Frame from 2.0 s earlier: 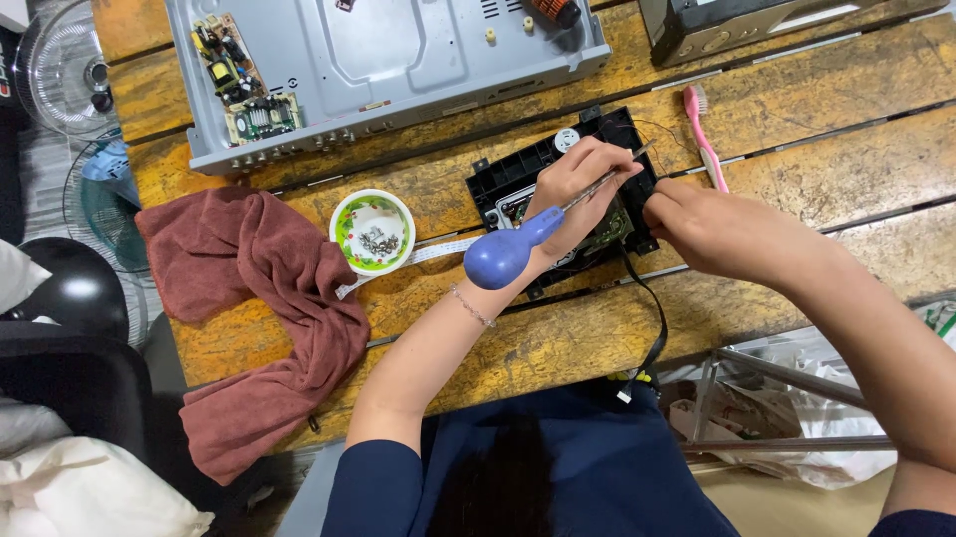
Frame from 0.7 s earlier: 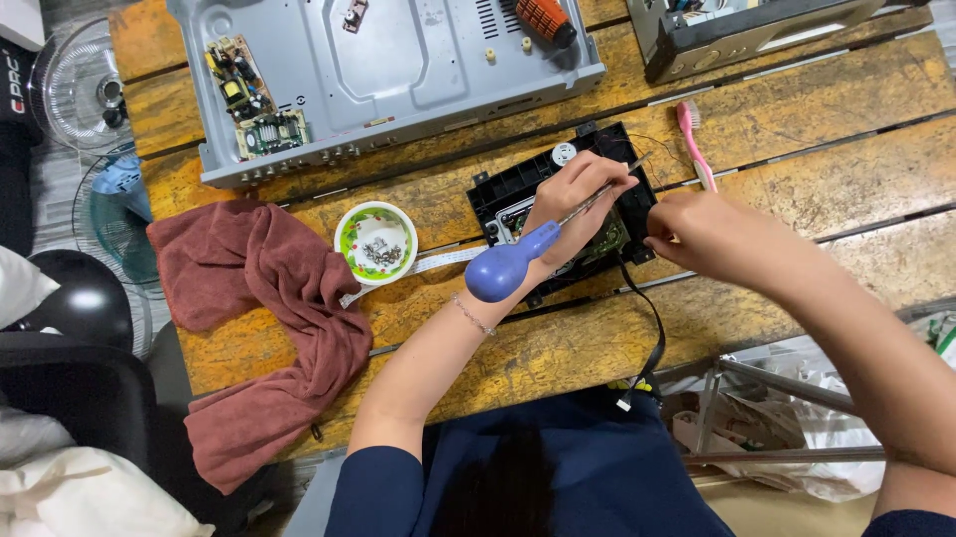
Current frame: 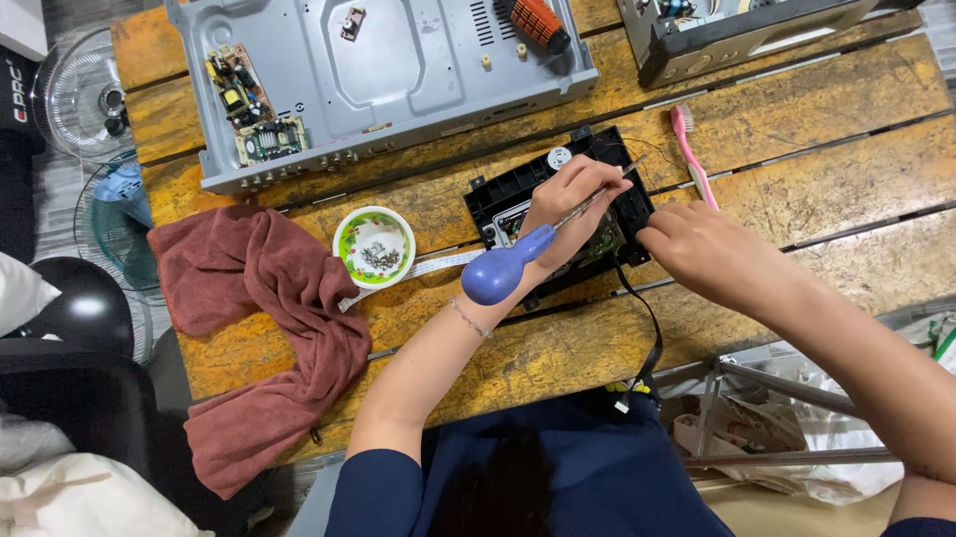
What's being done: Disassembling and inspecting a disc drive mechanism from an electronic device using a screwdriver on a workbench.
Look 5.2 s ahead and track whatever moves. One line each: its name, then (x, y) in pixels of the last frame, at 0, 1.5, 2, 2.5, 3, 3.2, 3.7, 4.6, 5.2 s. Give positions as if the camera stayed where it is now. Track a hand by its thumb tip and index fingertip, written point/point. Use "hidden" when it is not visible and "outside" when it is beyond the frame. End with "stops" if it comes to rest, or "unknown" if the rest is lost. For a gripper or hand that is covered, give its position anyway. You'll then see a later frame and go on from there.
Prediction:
blue-handled screwdriver: (514, 260) (866, 176) (858, 197) (873, 196) (870, 198) (856, 222) (833, 205) (808, 233) (820, 213)
left hand: (623, 175)/(621, 186) (672, 254)/(691, 234) (676, 248)/(694, 229) (677, 248)/(695, 229) (680, 251)/(696, 230) (682, 252)/(690, 237) (687, 257)/(699, 230) (704, 262)/(672, 240) (685, 255)/(695, 234)
right hand: (671, 240)/(662, 249) (822, 176)/(876, 128) (817, 195)/(869, 142) (837, 191)/(891, 144) (839, 230)/(920, 139) (857, 291)/outside (847, 228)/outside (782, 242)/outside (841, 252)/outside

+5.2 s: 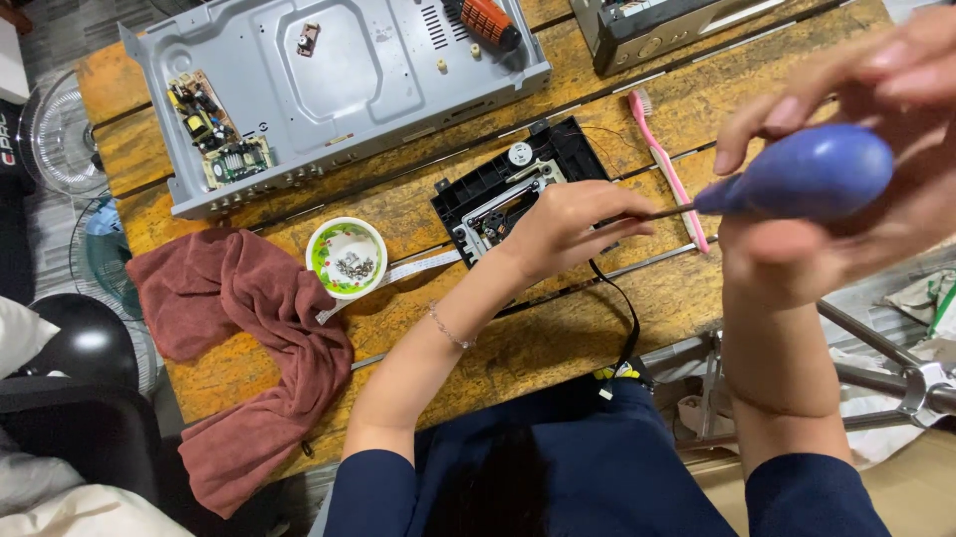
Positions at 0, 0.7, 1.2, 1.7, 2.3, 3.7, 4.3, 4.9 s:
blue-handled screwdriver: (762, 185) (728, 185) (786, 181) (747, 173) (748, 169) (651, 164) (664, 197) (639, 336)
left hand: (649, 238)/(657, 216) (632, 239)/(647, 225) (651, 237)/(627, 226) (642, 240)/(648, 214) (646, 233)/(635, 221) (623, 236)/(618, 210) (591, 245)/(586, 222) (605, 216)/(606, 214)
right hand: (766, 222)/(877, 91) (782, 227)/(866, 53) (768, 177)/(872, 78) (790, 202)/(831, 109) (719, 177)/(790, 75) (642, 213)/(637, 115) (686, 214)/(599, 138) (565, 414)/(600, 349)

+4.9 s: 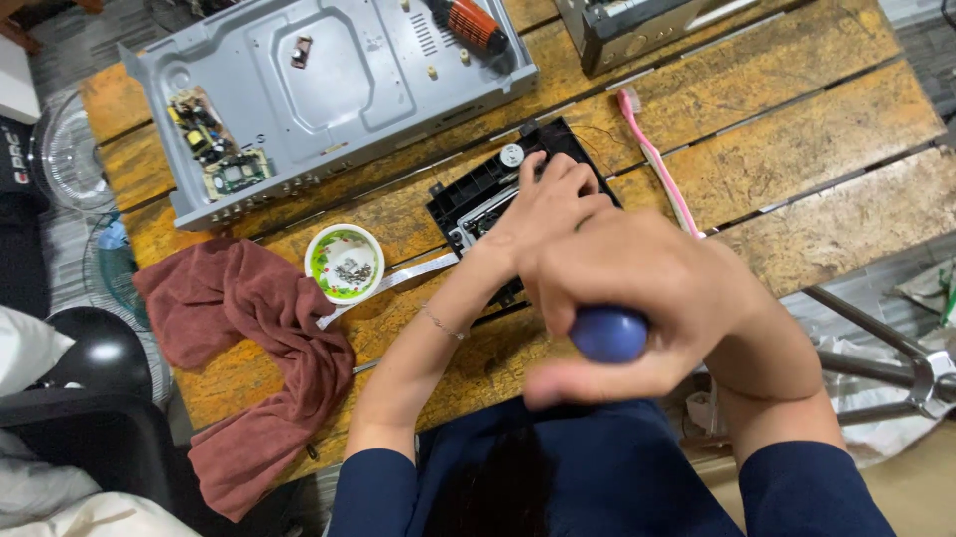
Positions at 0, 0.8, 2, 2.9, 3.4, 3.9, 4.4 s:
blue-handled screwdriver: (608, 328) (577, 334) (734, 129) (740, 191) (646, 292) (591, 280) (556, 320)
black disc drive mechanism: (523, 207) (499, 227) (534, 212) (519, 216) (470, 214) stops
left hand: (596, 215)/(598, 213) (604, 225)/(608, 210) (596, 235)/(595, 217) (547, 284)/(573, 223) (499, 307)/(511, 247) (526, 287)/(505, 278) (516, 287)/(511, 290)
right hand: (539, 405)/(572, 342) (582, 353)/(552, 304) (701, 124)/(746, 84) (774, 227)/(695, 157) (621, 349)/(644, 288) (619, 310)/(574, 287) (590, 349)/(553, 285)

